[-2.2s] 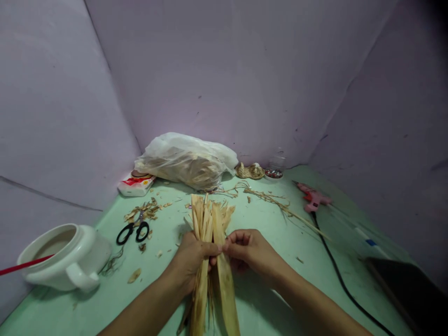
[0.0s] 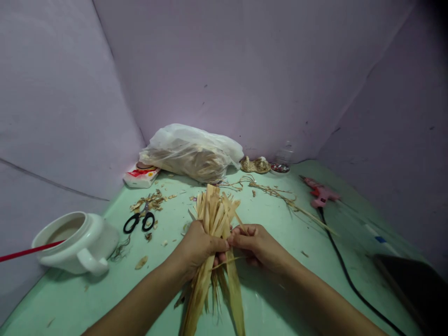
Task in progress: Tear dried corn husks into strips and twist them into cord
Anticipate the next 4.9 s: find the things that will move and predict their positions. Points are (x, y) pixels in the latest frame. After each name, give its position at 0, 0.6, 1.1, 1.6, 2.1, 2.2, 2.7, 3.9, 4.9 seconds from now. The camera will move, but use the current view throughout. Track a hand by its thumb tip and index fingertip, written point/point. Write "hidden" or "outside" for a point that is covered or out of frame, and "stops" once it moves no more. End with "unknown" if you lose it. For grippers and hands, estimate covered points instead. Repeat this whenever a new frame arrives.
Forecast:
bundle of dried corn husks: (211, 250) (215, 252) (206, 249) (208, 247) (214, 253) (214, 254) (210, 251) (211, 252) (202, 246)
bunch of thin corn husk strips: (244, 233) (244, 235) (268, 215) (350, 194) (253, 237) (253, 237) (252, 239) (248, 242) (328, 193)
left hand: (229, 246)/(230, 239) (225, 254)/(228, 246) (226, 241)/(221, 237) (229, 240)/(222, 235) (235, 251)/(234, 233) (234, 252)/(234, 230) (225, 245)/(227, 232) (231, 244)/(227, 237) (221, 231)/(218, 232)
right hand: (227, 241)/(235, 244) (232, 248)/(241, 250) (272, 217)/(272, 221) (308, 191)/(301, 199) (229, 238)/(240, 239) (229, 239)/(239, 240) (226, 240)/(239, 241) (232, 248)/(235, 250) (290, 191)/(294, 202)

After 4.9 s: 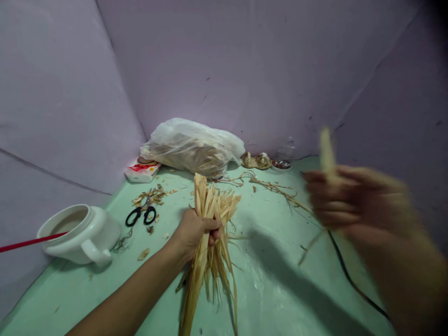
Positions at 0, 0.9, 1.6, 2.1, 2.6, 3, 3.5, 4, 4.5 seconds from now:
bundle of dried corn husks: (204, 238) (214, 246) (212, 243) (200, 237) (202, 235) (206, 239) (207, 238) (214, 242) (215, 241)
bunch of thin corn husk strips: (332, 187) (250, 236) (247, 234) (326, 205) (365, 188) (245, 234) (253, 236) stops
left hand: (223, 224)/(220, 225) (228, 241)/(232, 234) (230, 235)/(227, 225) (217, 225)/(212, 218) (220, 226)/(215, 219) (229, 228)/(222, 221) (226, 216)/(225, 219) (227, 211)/(230, 218) (228, 228)/(229, 215)
right hand: (293, 185)/(297, 196) (228, 238)/(230, 243) (238, 234)/(237, 233) (312, 187)/(306, 191) (350, 174)/(350, 194) (234, 229)/(233, 238) (236, 217)/(235, 223) (219, 233)/(233, 231) (228, 229)/(234, 229)

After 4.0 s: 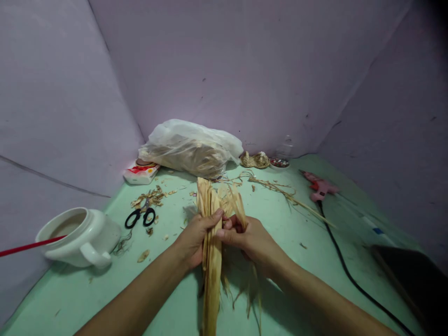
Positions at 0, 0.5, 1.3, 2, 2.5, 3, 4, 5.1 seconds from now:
bunch of thin corn husk strips: (247, 236) (250, 233) (244, 236) (247, 234) (247, 235) (247, 235) (280, 219) (245, 240)
left hand: (224, 210)/(227, 217) (226, 227)/(226, 214) (229, 225)/(227, 215) (218, 234)/(224, 216) (229, 230)/(226, 214) (227, 232)/(226, 215) (224, 226)/(221, 211) (232, 232)/(231, 224)
right hand: (217, 233)/(231, 231) (225, 228)/(232, 229) (219, 244)/(223, 234) (228, 236)/(234, 234) (226, 235)/(236, 235) (225, 233)/(234, 235) (255, 197)/(264, 209) (226, 233)/(231, 240)

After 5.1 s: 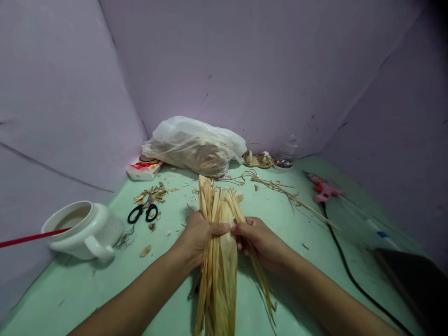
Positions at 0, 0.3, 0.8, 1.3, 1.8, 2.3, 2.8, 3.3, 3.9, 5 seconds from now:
bunch of thin corn husk strips: (248, 238) (250, 233) (308, 203) (252, 233) (251, 234) (319, 201) (251, 234) (249, 237) (313, 202) (250, 235)
left hand: (235, 230)/(234, 222) (231, 224)/(231, 215) (229, 221)/(226, 213) (233, 229)/(229, 212) (233, 231)/(232, 216) (227, 224)/(225, 213) (236, 229)/(232, 213) (234, 233)/(233, 217) (230, 224)/(228, 213) (234, 231)/(232, 217)
right hand: (229, 230)/(234, 238) (241, 219)/(236, 223) (287, 188)/(298, 194) (226, 231)/(237, 234) (238, 229)/(244, 229) (300, 183)/(307, 188) (225, 233)/(237, 235) (232, 234)/(241, 231) (293, 182)/(300, 191) (233, 231)/(244, 232)

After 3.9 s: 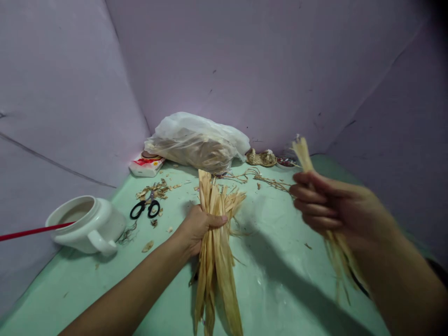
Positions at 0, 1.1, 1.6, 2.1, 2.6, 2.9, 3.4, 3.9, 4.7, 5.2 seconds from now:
bunch of thin corn husk strips: (319, 201) (253, 234) (297, 207) (271, 221) (251, 231) (250, 233) (261, 218) (320, 197) (253, 232) (252, 233)
left hand: (232, 222)/(230, 211) (236, 228)/(235, 215) (230, 224)/(229, 213) (232, 226)/(230, 212) (235, 224)/(232, 212) (235, 231)/(233, 215) (231, 226)/(231, 212) (228, 227)/(227, 212) (236, 230)/(234, 213) (234, 230)/(233, 216)
right hand: (299, 180)/(305, 189) (236, 229)/(247, 230) (288, 195)/(290, 199) unknown

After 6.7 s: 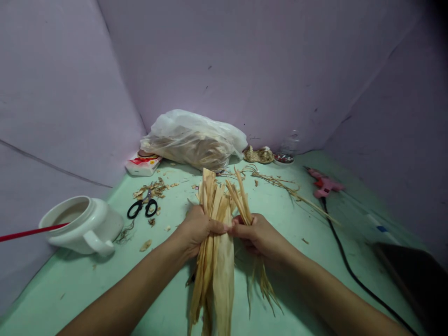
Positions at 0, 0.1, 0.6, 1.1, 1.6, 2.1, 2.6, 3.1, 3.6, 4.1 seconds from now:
bundle of dried corn husks: (216, 238) (216, 238) (205, 234) (207, 236) (214, 236) (215, 236) (214, 237) (215, 238) (200, 228) (207, 229)
bunch of thin corn husk strips: (251, 231) (250, 232) (282, 205) (362, 185) (251, 231) (252, 232) (250, 231) (249, 231) (299, 212) (325, 198)
left hand: (235, 231)/(235, 215) (235, 232)/(235, 216) (225, 225)/(224, 214) (227, 229)/(224, 216) (237, 219)/(235, 212) (238, 224)/(234, 213) (238, 225)/(231, 216) (238, 225)/(232, 219) (222, 213)/(214, 212) (227, 216)/(218, 213)
right hand: (229, 233)/(240, 230) (230, 234)/(241, 231) (279, 198)/(278, 198) (362, 171)/(360, 182) (224, 226)/(238, 227) (227, 227)/(242, 227) (228, 230)/(238, 230) (231, 228)/(240, 229) (279, 192)/(275, 196) (307, 173)/(296, 188)

